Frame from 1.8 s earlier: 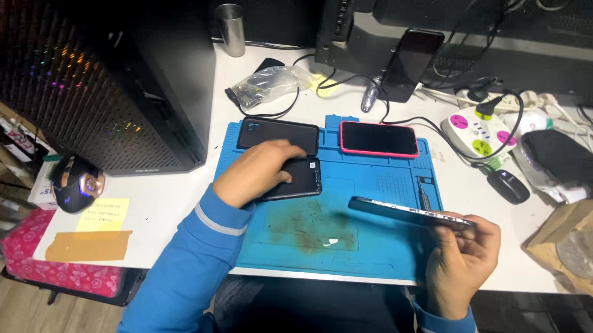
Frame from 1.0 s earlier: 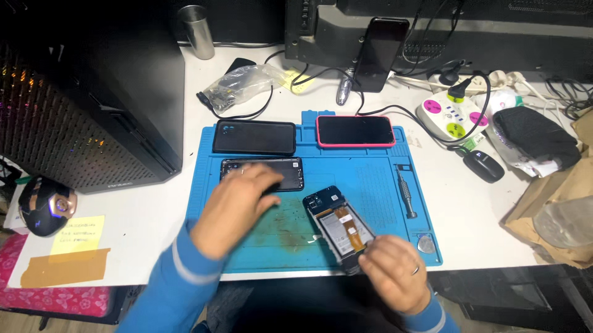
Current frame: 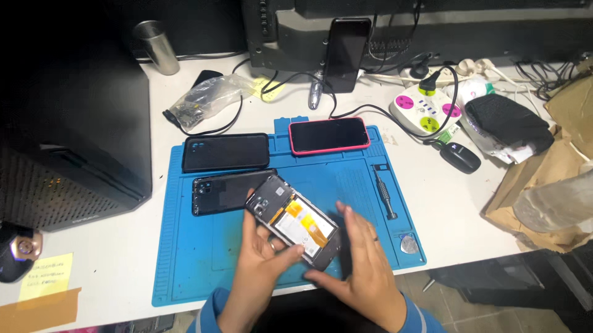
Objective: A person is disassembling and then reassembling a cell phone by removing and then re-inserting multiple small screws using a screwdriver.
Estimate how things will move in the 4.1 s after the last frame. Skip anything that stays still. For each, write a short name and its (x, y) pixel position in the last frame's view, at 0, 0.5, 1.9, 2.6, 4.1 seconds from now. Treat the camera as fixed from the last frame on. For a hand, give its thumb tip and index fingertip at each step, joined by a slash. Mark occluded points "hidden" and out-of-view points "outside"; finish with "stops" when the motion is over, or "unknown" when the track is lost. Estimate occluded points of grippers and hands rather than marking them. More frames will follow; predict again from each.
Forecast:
opened phone with exposed battery: (295, 221) (298, 236) (303, 233) (308, 238) (314, 248)
left hand: (304, 248)/(254, 192) (275, 245)/(268, 208) (342, 234)/(347, 209) (295, 279)/(298, 210) (289, 277)/(283, 226)
right hand: (306, 275)/(348, 210) (327, 246)/(319, 200) (388, 251)/(367, 230) (336, 258)/(348, 213) (347, 243)/(350, 227)

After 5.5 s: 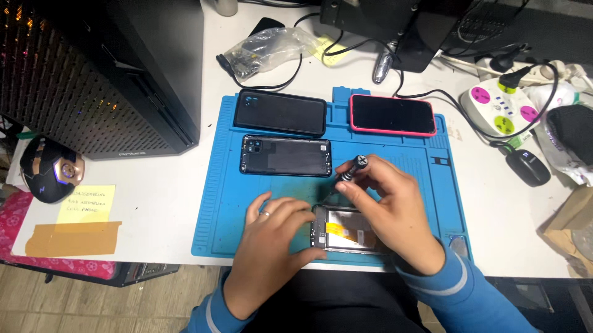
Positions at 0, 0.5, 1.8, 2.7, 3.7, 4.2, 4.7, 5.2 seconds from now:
right hand: (340, 185)/(340, 176) (332, 183)/(332, 177) (331, 183)/(324, 179) (326, 190)/(332, 174) (336, 181)/(325, 183) (331, 187)/(340, 181) (336, 184)/(333, 184) (331, 193)/(332, 182)

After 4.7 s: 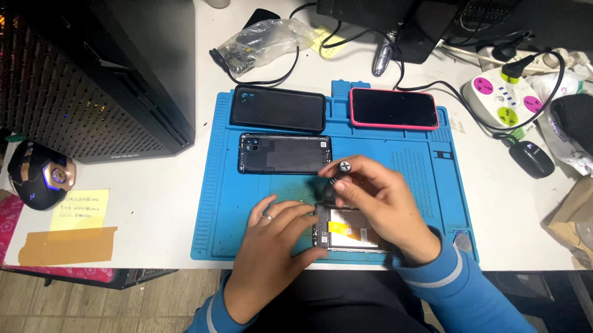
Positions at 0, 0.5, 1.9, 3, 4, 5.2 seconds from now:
left hand: (329, 252)/(317, 221) (328, 252)/(318, 220) (328, 253)/(318, 221) (327, 250)/(318, 219) (328, 249)/(318, 219) (314, 226)/(303, 205)

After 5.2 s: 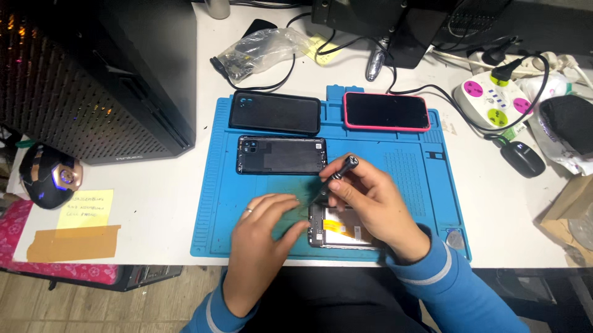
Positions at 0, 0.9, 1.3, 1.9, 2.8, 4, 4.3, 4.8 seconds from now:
precision screwdriver: (336, 177) (357, 169) (355, 176) (346, 179) (339, 188) (333, 180) (336, 180) (338, 175)
left hand: (309, 224)/(298, 204) (253, 200)/(256, 192) (305, 250)/(309, 236) stops
right hand: (331, 183)/(323, 178) (353, 176)/(357, 166) (343, 186)/(348, 177) (336, 188)/(341, 181) (330, 193)/(324, 191) (330, 183)/(324, 183) (326, 189)/(331, 184) (334, 180)/(328, 165)

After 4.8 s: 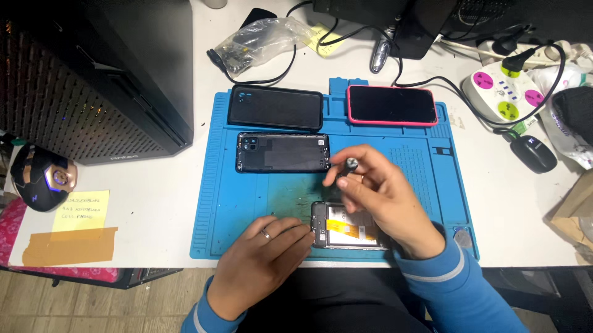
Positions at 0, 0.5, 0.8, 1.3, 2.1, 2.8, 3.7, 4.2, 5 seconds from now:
precision screwdriver: (343, 175) (341, 183) (343, 181) (345, 179) (348, 173) (343, 176) (355, 177) (374, 174) (358, 180)
left hand: (307, 249)/(311, 237) (306, 247)/(311, 237) (306, 249)/(312, 238) (306, 251)/(311, 238) (305, 246)/(309, 234) (302, 238)/(304, 226) (295, 220)/(296, 212) (297, 207)/(296, 204) (285, 223)/(283, 215)
right hand: (338, 180)/(331, 165) (331, 192)/(340, 182) (329, 189)/(327, 187) (339, 184)/(325, 177) (341, 183)/(339, 175) (337, 186)/(335, 180) (348, 186)/(346, 173) (370, 181)/(368, 168) (349, 189)/(349, 180)

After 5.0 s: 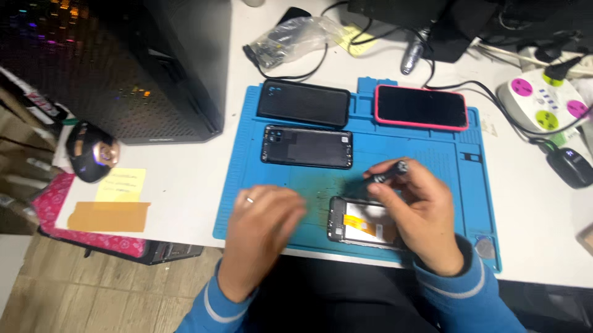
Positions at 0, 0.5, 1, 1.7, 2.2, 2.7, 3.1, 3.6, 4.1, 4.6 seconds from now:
precision screwdriver: (382, 177) (361, 191) (360, 194) (353, 194) (359, 193) (356, 194) (356, 189) (357, 192) (354, 187) (365, 190)
left hand: (305, 213)/(304, 205) (338, 240)/(328, 216) stops
right hand: (372, 184)/(373, 176) (351, 198)/(354, 192) (349, 201)/(350, 196) (343, 206)/(350, 195) (357, 194)/(345, 194) (349, 202)/(344, 198) (347, 201)/(342, 182) (346, 199)/(353, 193) (357, 191)/(340, 175) (352, 196)/(353, 189)

